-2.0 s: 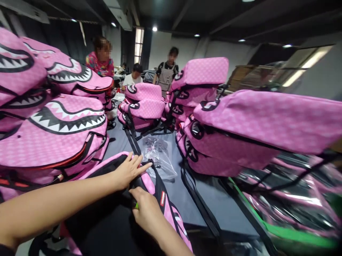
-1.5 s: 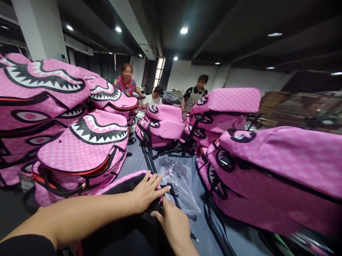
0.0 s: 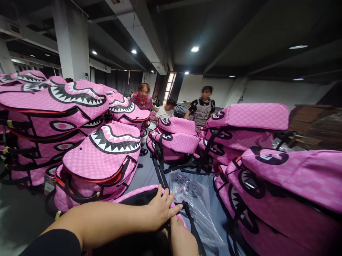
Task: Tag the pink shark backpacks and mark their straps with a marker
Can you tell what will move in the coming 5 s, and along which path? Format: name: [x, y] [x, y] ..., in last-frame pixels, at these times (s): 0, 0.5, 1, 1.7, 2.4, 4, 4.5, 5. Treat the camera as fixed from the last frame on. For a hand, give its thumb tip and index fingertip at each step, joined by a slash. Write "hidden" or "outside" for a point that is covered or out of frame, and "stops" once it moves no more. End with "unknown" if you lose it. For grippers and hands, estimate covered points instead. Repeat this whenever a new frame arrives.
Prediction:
pink shark backpack with black back panel: [140, 238] [141, 241] [139, 242] [139, 247] [145, 249] [137, 219] [138, 223] [143, 237]
left hand: [166, 227]/[182, 206] [164, 223]/[180, 202] [162, 216]/[174, 196] [160, 217]/[174, 197] [155, 221]/[170, 189] [158, 212]/[163, 183] [160, 212]/[163, 184] [159, 211]/[165, 186]
right hand: [172, 228]/[172, 213] [174, 221]/[169, 216] [169, 219]/[162, 215] [170, 221]/[163, 216] [171, 222]/[164, 222] unknown

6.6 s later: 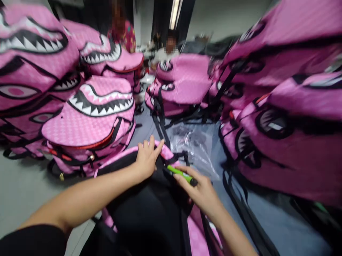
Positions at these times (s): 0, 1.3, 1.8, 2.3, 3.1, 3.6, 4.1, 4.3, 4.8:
pink shark backpack with black back panel: [150, 206] [141, 183] [141, 181] [141, 182] [143, 185] [143, 189] [142, 183] stops
green marker with black end: [182, 175] hidden hidden [167, 180] stops

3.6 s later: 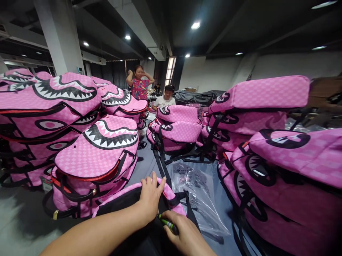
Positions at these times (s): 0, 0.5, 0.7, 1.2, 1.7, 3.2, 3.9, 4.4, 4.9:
pink shark backpack with black back panel: [143, 233] [142, 224] [143, 226] [144, 227] [143, 229] [147, 246] outside [146, 239] [147, 245]
left hand: [159, 211]/[164, 178] [160, 212]/[165, 178] [160, 212]/[165, 178] [160, 211]/[165, 178] [158, 212]/[165, 178] [155, 202]/[163, 176] [154, 202]/[161, 175] [162, 209]/[173, 185] [162, 214]/[170, 183]

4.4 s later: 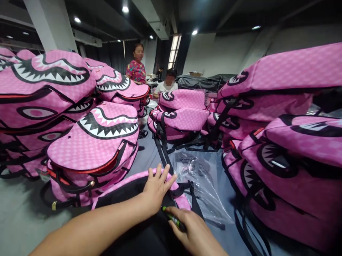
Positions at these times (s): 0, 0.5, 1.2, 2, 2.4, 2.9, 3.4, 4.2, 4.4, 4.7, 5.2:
pink shark backpack with black back panel: [147, 229] [148, 236] [148, 239] [157, 254] [152, 249] [152, 247] [152, 246] [150, 247] [150, 248] [147, 239] [145, 228]
green marker with black end: [173, 218] [172, 218] [176, 224] [177, 223] [173, 222] [175, 223] [175, 223] [172, 221] [173, 222] [169, 217] [167, 216]
left hand: [164, 200]/[176, 176] [163, 204]/[174, 174] [161, 203]/[171, 171] [159, 196]/[168, 170] [159, 190]/[168, 170] [158, 189]/[168, 170] [159, 189]/[168, 170] [159, 189]/[168, 170] [159, 189]/[168, 170] [159, 189]/[168, 170] [159, 193]/[168, 170]
right hand: [173, 221]/[163, 211] [173, 221]/[165, 215] [175, 224]/[165, 213] [174, 227]/[165, 220] [171, 224]/[164, 219] [170, 223]/[164, 217] [170, 222]/[164, 213] [170, 222]/[164, 212] [168, 220]/[163, 210] stops

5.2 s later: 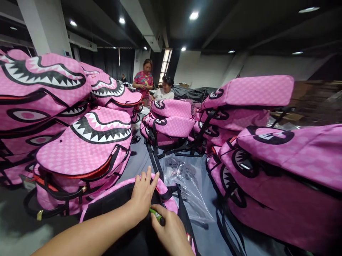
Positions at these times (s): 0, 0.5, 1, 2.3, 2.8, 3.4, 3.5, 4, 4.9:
pink shark backpack with black back panel: [136, 229] outside outside outside outside outside outside [120, 255] [120, 253]
green marker with black end: [157, 215] [142, 242] outside [110, 237] [110, 228] [111, 228] [111, 227] [107, 226] [111, 226]
left hand: [150, 194]/[158, 172] [128, 218]/[140, 181] [101, 222]/[127, 186] [100, 206]/[110, 176] [101, 204]/[112, 175] [103, 200]/[113, 175] stops
right hand: [160, 216]/[152, 211] [146, 240]/[141, 241] outside [109, 241]/[106, 229] [105, 230]/[105, 219] [109, 231]/[103, 221] [109, 231]/[104, 220] [107, 228]/[103, 218] [108, 227]/[104, 216]

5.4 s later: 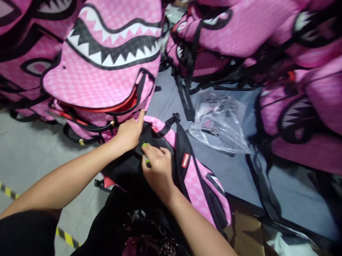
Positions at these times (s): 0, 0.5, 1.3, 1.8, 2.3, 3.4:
pink shark backpack with black back panel: [160, 174] [157, 178] [164, 159] [163, 171] [181, 198] [161, 164]
green marker with black end: [146, 154] [196, 161] hidden hidden [318, 189] [173, 148]
left hand: [134, 135]/[140, 111] [136, 134]/[141, 110] [134, 133]/[141, 111] [136, 135]/[141, 112] [183, 135]/[186, 116] [152, 142]/[151, 124]
right hand: [144, 155]/[136, 146] [189, 152]/[183, 149] [212, 124]/[211, 126] [230, 136]/[224, 132] [285, 160]/[277, 153] [177, 150]/[169, 150]

